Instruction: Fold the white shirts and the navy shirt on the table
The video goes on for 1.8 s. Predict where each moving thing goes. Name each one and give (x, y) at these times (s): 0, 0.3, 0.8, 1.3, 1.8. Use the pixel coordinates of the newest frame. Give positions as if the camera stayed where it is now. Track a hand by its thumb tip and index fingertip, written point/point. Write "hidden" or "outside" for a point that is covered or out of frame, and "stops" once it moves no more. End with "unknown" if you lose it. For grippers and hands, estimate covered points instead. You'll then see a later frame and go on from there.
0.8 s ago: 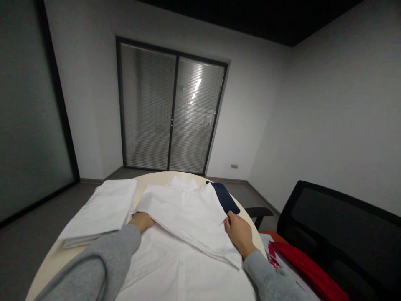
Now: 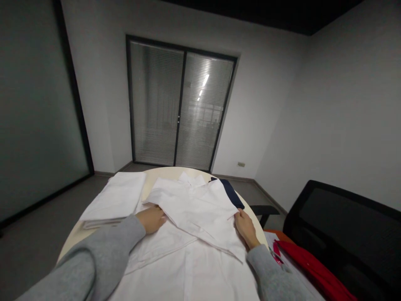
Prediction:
right hand: (238, 213)/(233, 211) (236, 213)/(234, 210) (235, 216)/(236, 205) (237, 213)/(237, 214) (224, 241)/(221, 223)

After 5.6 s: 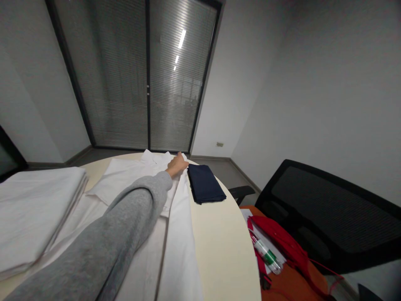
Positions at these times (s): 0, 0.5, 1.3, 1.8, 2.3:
white button-up shirt: (157, 234) (151, 234) (154, 220) stops
left hand: (186, 164)/(180, 154) (166, 167)/(158, 157) (167, 168)/(166, 164) (174, 164)/(172, 156) (183, 169)/(180, 164)

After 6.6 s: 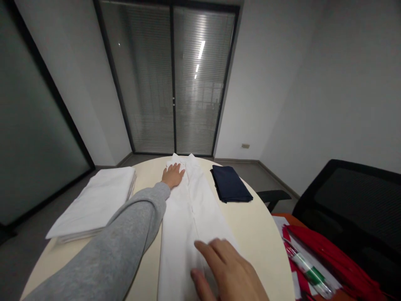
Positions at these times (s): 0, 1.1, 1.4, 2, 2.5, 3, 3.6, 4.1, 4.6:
white button-up shirt: (191, 227) (175, 235) (175, 235) (175, 235) (175, 235) (175, 235) (182, 208) stops
left hand: (183, 171)/(179, 165) (179, 185)/(177, 178) (183, 187)/(185, 181) (189, 192)/(189, 185) (189, 195)/(189, 187) (191, 179)/(185, 177) (175, 168)/(176, 165) (174, 167)/(176, 167) (173, 164)/(177, 164)
right hand: (190, 260)/(186, 232) (179, 203)/(178, 191) (183, 198)/(183, 191) (179, 206)/(184, 191) (177, 210)/(183, 194) (177, 213)/(183, 195) (195, 167)/(200, 162) (201, 169)/(199, 168) (201, 170)/(196, 170)

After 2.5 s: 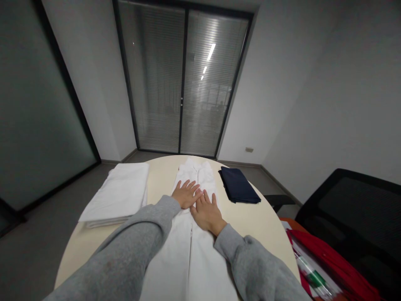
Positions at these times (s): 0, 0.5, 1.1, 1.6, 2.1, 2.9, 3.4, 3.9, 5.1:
white button-up shirt: (190, 232) (190, 232) (196, 204) (195, 201) (195, 202) (192, 200) (193, 203) (193, 204) (196, 198)
left hand: (201, 192)/(200, 186) (202, 178)/(196, 176) (186, 166)/(186, 164) (184, 166)/(186, 166) (183, 163)/(186, 163) (193, 172)/(197, 168) (193, 167)/(193, 164) (192, 167)/(186, 166) (187, 160)/(189, 156)
right hand: (191, 206)/(195, 192) (191, 209)/(195, 193) (206, 167)/(210, 163) (210, 169)/(208, 168) (210, 171)/(205, 170) (190, 165)/(191, 162) (198, 168)/(203, 167) (202, 166)/(207, 169) (211, 164)/(209, 161)

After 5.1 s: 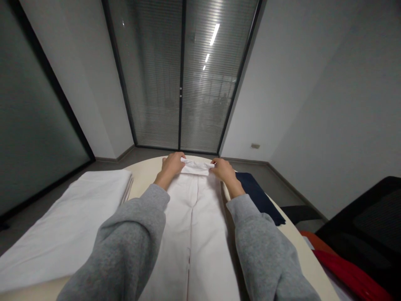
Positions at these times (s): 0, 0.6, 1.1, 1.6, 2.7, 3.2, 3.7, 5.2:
left hand: (182, 164)/(185, 160) (180, 163)/(178, 157) (187, 173)/(182, 158) (184, 166)/(178, 156) (184, 172)/(184, 158) (179, 165)/(178, 153) unknown
right hand: (214, 170)/(211, 165) (214, 168)/(213, 161) (217, 171)/(214, 166) (216, 171)/(214, 161) (208, 176)/(206, 161) (215, 172)/(217, 156) (222, 171)/(222, 161) (192, 178)/(194, 170)

